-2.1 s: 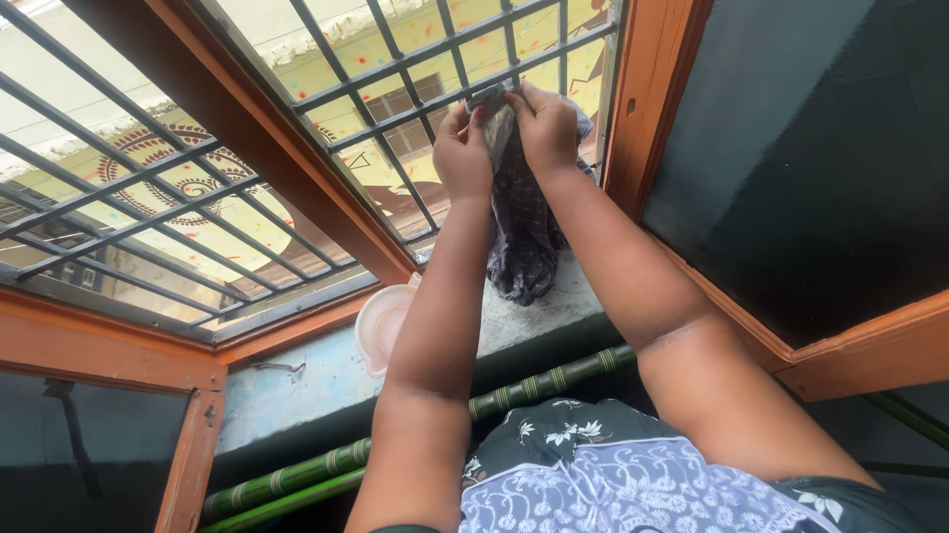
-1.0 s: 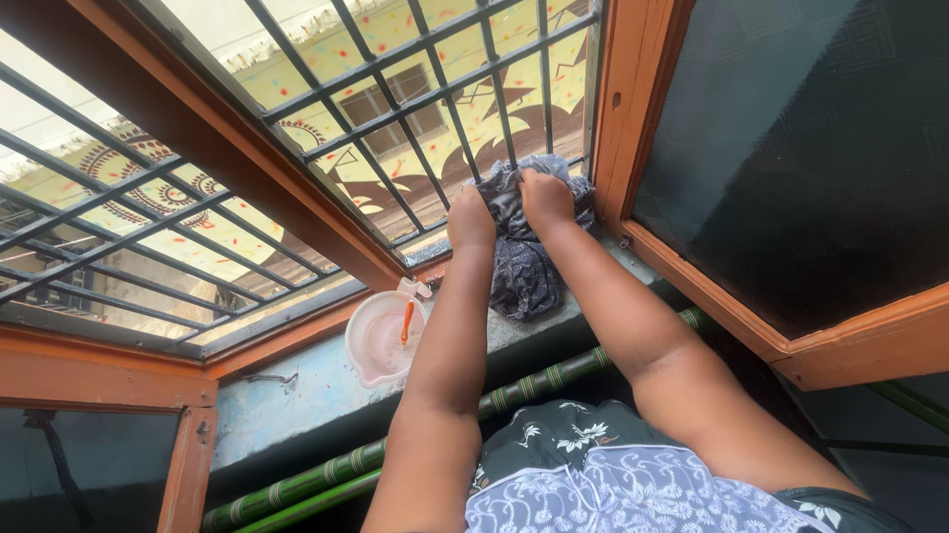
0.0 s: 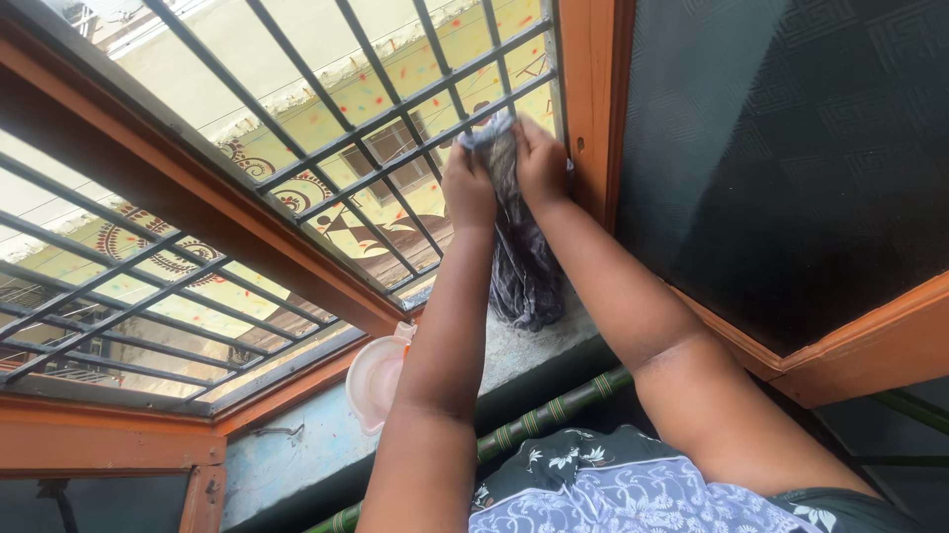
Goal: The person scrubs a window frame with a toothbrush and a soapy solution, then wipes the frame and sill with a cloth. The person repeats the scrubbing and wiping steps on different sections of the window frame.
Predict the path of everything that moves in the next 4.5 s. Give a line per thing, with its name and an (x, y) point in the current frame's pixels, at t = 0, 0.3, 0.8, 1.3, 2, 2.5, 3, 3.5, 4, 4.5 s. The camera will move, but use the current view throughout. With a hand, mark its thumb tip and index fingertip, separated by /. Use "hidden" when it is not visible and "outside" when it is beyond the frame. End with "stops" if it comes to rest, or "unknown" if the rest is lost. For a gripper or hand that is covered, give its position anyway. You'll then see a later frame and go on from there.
blue-grey patterned cloth: (519, 230) (524, 256) (531, 255) (528, 273) (530, 281) (535, 276) (530, 273) (536, 271) (485, 276) (491, 274)
left hand: (475, 152)/(475, 146) (492, 201)/(491, 190) (520, 259)/(507, 240) (513, 287)/(502, 265) (511, 312)/(503, 290) (508, 295)/(497, 268) (489, 262)/(475, 247) (495, 264)/(476, 249) (484, 290)/(448, 278) (445, 296)/(421, 284)
right hand: (516, 128)/(521, 117) (529, 195)/(532, 179) (536, 257)/(541, 229) (520, 233)/(520, 200) (530, 240)/(512, 212) (577, 239)/(559, 215) (554, 194)/(552, 182) (563, 241)/(570, 222) (478, 281)/(453, 261) (440, 275)/(424, 255)

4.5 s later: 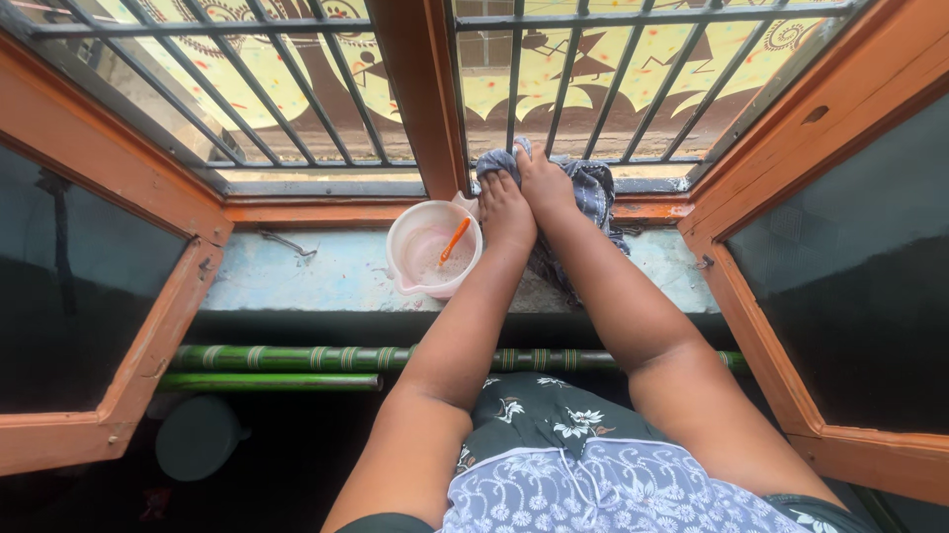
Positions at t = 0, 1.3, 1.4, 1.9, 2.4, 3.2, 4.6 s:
blue-grey patterned cloth: (571, 195) (591, 232) (609, 233) (617, 230) (600, 217) (634, 216) (627, 240)
left hand: (515, 193)/(498, 169) (558, 247)/(553, 210) (567, 257)/(565, 219) (558, 281)/(540, 244) (553, 283)/(542, 259) (549, 277)/(539, 251) (554, 284)/(545, 244)
right hand: (523, 170)/(519, 142) (596, 208)/(596, 193) (620, 203)/(627, 190) (622, 201)/(624, 189) (544, 205)/(529, 172) (608, 220)/(590, 199) (592, 231)/(602, 227)

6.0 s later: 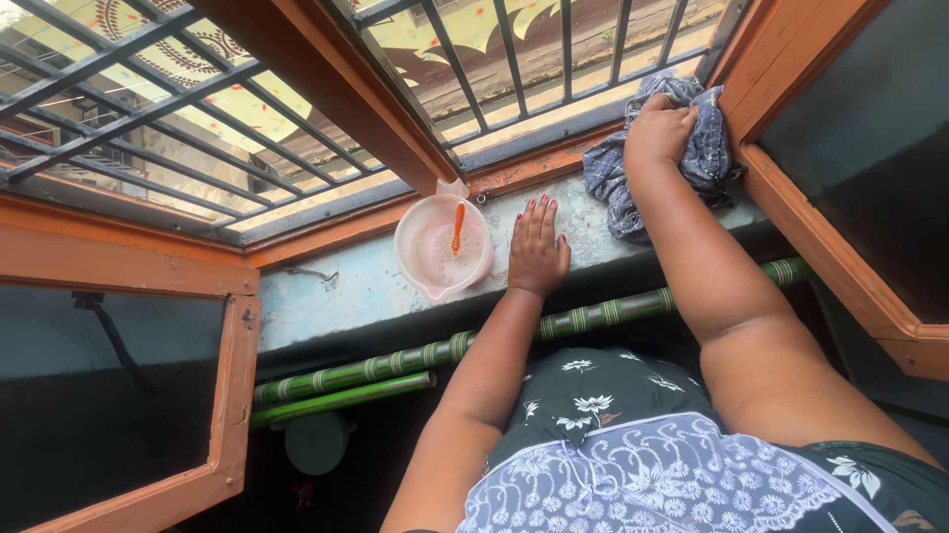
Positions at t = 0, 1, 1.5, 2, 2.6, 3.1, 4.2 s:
blue-grey patterned cloth: (652, 160) (579, 179) (635, 167) (657, 158) (663, 166) (665, 159) (635, 165)
pale pink plastic mug: (443, 246) (414, 244) (403, 239) (412, 236) stops
left hand: (562, 240)/(552, 204) (469, 238)/(481, 197) (471, 253)/(472, 199) (565, 252)/(574, 208) (592, 228)/(577, 183) (587, 226)/(572, 193) (554, 238)/(544, 208)
right hand: (654, 117)/(674, 107) (481, 212)/(464, 185) (588, 163)/(578, 151) (665, 116)/(703, 74) (658, 141)/(668, 109) (668, 131)/(702, 97) (568, 180)/(569, 173)

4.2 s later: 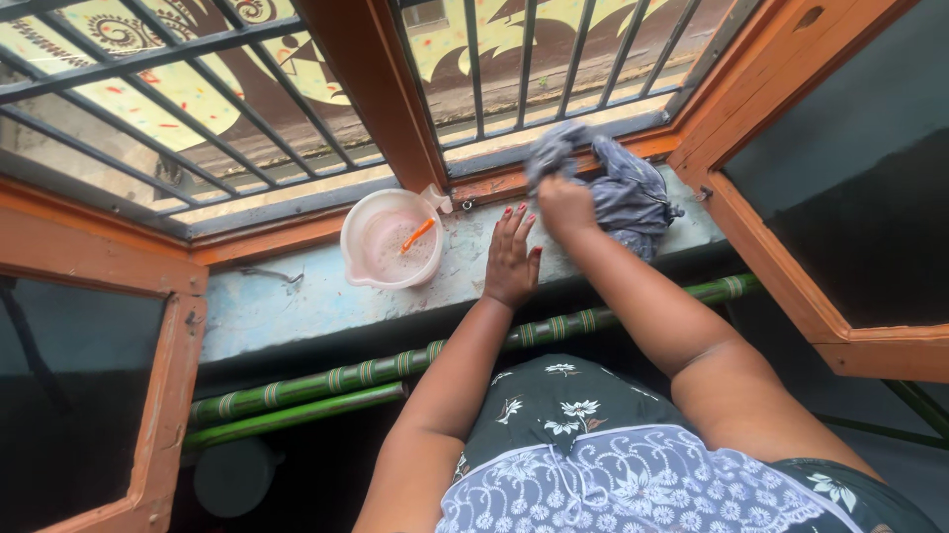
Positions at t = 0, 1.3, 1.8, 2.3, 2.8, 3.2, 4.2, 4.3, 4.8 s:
blue-grey patterned cloth: (611, 185) (603, 197) (619, 229) (553, 254) (447, 147) (403, 142) (549, 181) (555, 184) (540, 188)
pale pink plastic mug: (393, 238) (393, 238) (393, 238) (393, 238) (390, 239) (343, 266) (316, 278) stops
orange toothbrush: (417, 235) (417, 235) (417, 235) (417, 235) (418, 235) (370, 270) (342, 284) stops
left hand: (539, 248)/(532, 218) (516, 264)/(505, 237) (520, 261)/(507, 234) (475, 243)/(454, 219) (351, 260)/(345, 264) (296, 289)/(290, 294) (484, 257)/(474, 231) (484, 257)/(473, 229) (468, 255)/(457, 231)
right hand: (548, 195)/(549, 188) (575, 204)/(583, 166) (597, 258)/(602, 216) (553, 246)/(550, 207) (439, 153)/(494, 66) (388, 175)/(371, 118) (548, 196)/(551, 174) (547, 197)/(553, 174) (529, 202)/(534, 173)

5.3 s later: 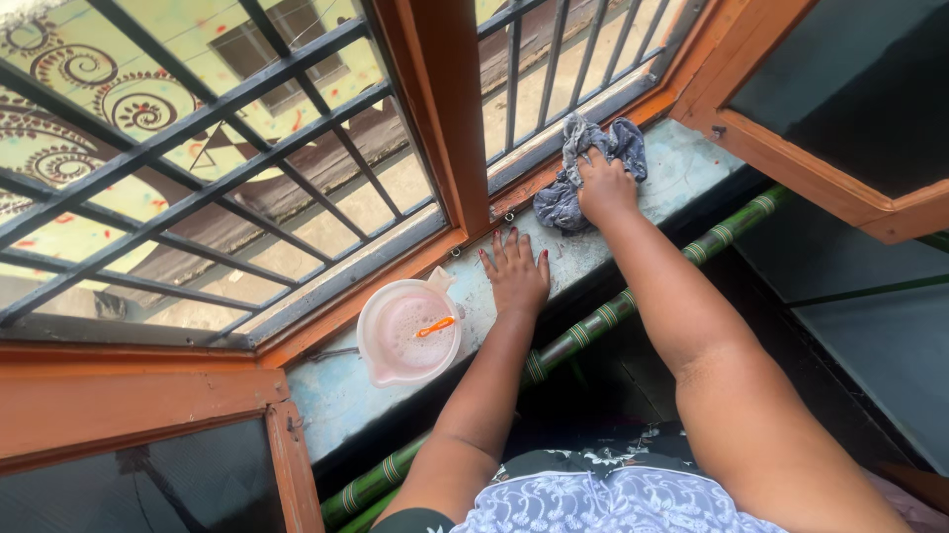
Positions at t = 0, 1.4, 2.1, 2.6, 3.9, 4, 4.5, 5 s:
blue-grey patterned cloth: (589, 172) (574, 173) (628, 124) (616, 178) (601, 190) stops
pale pink plastic mug: (409, 330) (409, 330) (409, 330) (409, 330) (456, 289) (465, 283) (481, 259) (502, 282)
orange toothbrush: (433, 327) (433, 327) (433, 327) (433, 327) hidden hidden (497, 258) (535, 246)
left hand: (544, 255)/(523, 236) (553, 251)/(528, 233) (553, 224)/(537, 195) (547, 251)/(538, 225) (462, 312)/(454, 313) (470, 306)/(463, 308) (487, 282)/(476, 289) (454, 286)/(422, 287)
right hand: (581, 190)/(580, 160) (553, 212)/(532, 188) (604, 146)/(595, 126) (626, 201)/(599, 179) (474, 289)/(469, 289) (473, 287)/(472, 285) (495, 254)/(492, 251) (556, 234)/(552, 237)

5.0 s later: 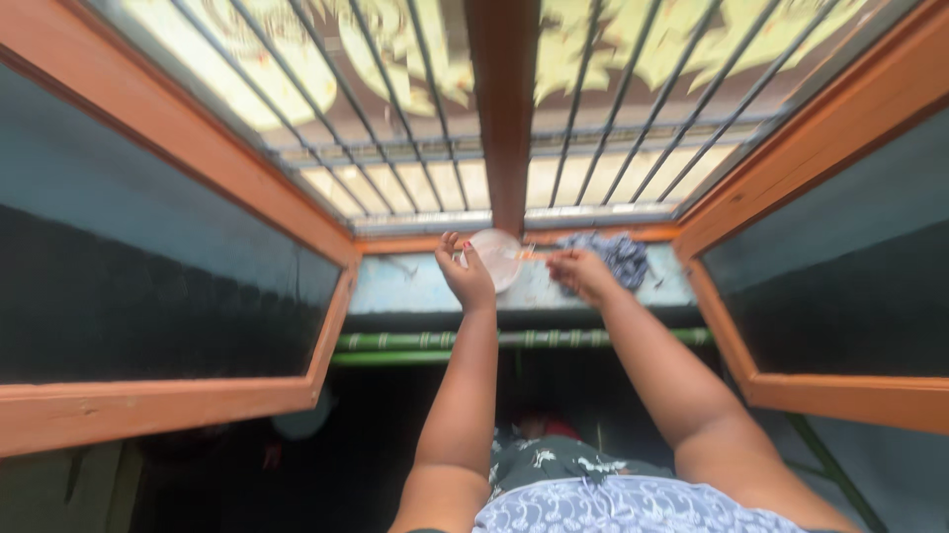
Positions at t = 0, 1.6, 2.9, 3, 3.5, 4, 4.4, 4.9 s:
orange toothbrush: (537, 258) hidden outside outside (518, 45) (508, 69) outside (515, 24)
left hand: (468, 244)/(448, 233) outside outside outside outside outside outside outside
right hand: (553, 256)/(550, 257) outside outside outside (595, 40)/(588, 42) (571, 70)/(567, 66) (587, 12)/(595, 10) (578, 55)/(584, 61)

